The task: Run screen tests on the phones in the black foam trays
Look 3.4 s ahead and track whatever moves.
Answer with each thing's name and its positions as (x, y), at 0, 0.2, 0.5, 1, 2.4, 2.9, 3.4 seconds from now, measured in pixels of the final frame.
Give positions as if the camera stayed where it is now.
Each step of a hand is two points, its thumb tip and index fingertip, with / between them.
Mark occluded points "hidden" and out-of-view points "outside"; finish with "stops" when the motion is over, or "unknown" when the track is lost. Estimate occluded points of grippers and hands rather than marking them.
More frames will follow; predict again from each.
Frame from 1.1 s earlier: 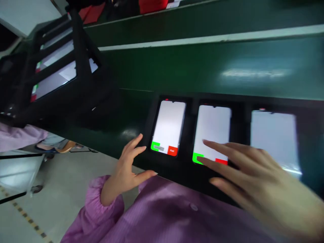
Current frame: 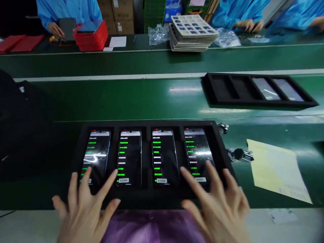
left hand: (109, 191)/(112, 170) (118, 170)/(121, 155) (90, 171)/(87, 150) (77, 180)/(75, 166) (82, 186)/(80, 169) (81, 189)/(79, 171) (85, 190)/(88, 172)
right hand: (184, 188)/(184, 164) (166, 174)/(167, 155) (216, 181)/(208, 162) (223, 189)/(218, 171) unknown

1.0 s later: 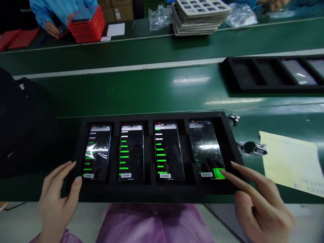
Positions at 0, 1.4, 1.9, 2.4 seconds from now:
left hand: (80, 175)/(77, 161) (85, 180)/(83, 164) (84, 184)/(81, 166) (88, 185)/(90, 167)

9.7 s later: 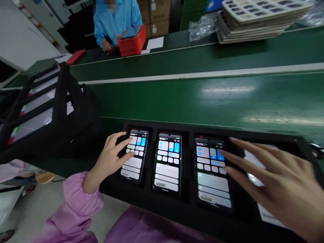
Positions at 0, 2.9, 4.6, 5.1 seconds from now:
black foam tray with four phones: (188, 169) (186, 99) (251, 97) (251, 97)
clear screen film with barcode label: hidden (256, 177) (247, 211) (247, 209)
left hand: (131, 150)/(132, 139) (145, 107)/(140, 98) (229, 187)/(243, 202) (224, 181)/(234, 194)

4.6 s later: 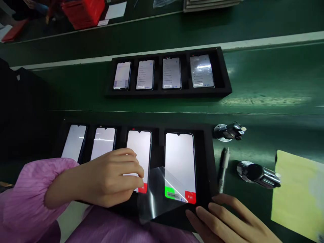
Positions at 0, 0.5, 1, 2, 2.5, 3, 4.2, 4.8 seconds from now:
clear screen film with barcode label: (162, 192) (164, 189) (180, 173) (179, 147) (179, 155) stops
clear screen film with barcode label: (139, 148) (139, 148) (139, 148) (139, 148) (106, 189) (133, 169) (130, 157) (130, 157)
clear screen film with barcode label: (103, 142) (103, 142) (103, 142) (103, 142) (103, 142) (103, 142) (103, 142) (77, 172)
left hand: (132, 177)/(141, 190) (132, 171)/(139, 182) (133, 141)/(142, 139) (114, 194)/(118, 203) (74, 178)/(82, 186) (89, 132)/(96, 128) (73, 199)/(72, 206) (47, 153)/(52, 159)

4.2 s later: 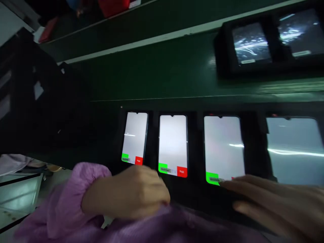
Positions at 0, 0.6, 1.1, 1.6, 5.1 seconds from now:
clear screen film with barcode label: (173, 146) (146, 159) (171, 144) (190, 119) (172, 144)
clear screen film with barcode label: (135, 138) (135, 138) (135, 138) (135, 138) (137, 121)
left hand: (164, 195)/(166, 204) (120, 143)/(129, 150) (126, 117)/(129, 115) (129, 116)/(132, 118) (117, 157)/(128, 149)

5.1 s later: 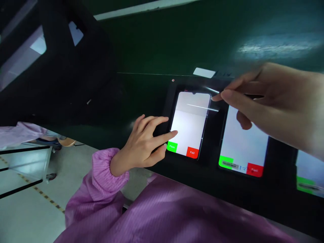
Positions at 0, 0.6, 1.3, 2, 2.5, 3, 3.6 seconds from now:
clear screen film with barcode label: (202, 98) (194, 117) stops
left hand: (163, 141)/(176, 133) (158, 162)/(170, 149) (183, 144)/(192, 128) (233, 137)/(235, 117) (184, 133)/(174, 113) (228, 176)/(240, 150) (186, 166)/(185, 141)
right hand: (215, 95)/(224, 97) (322, 213)/(298, 189) unknown

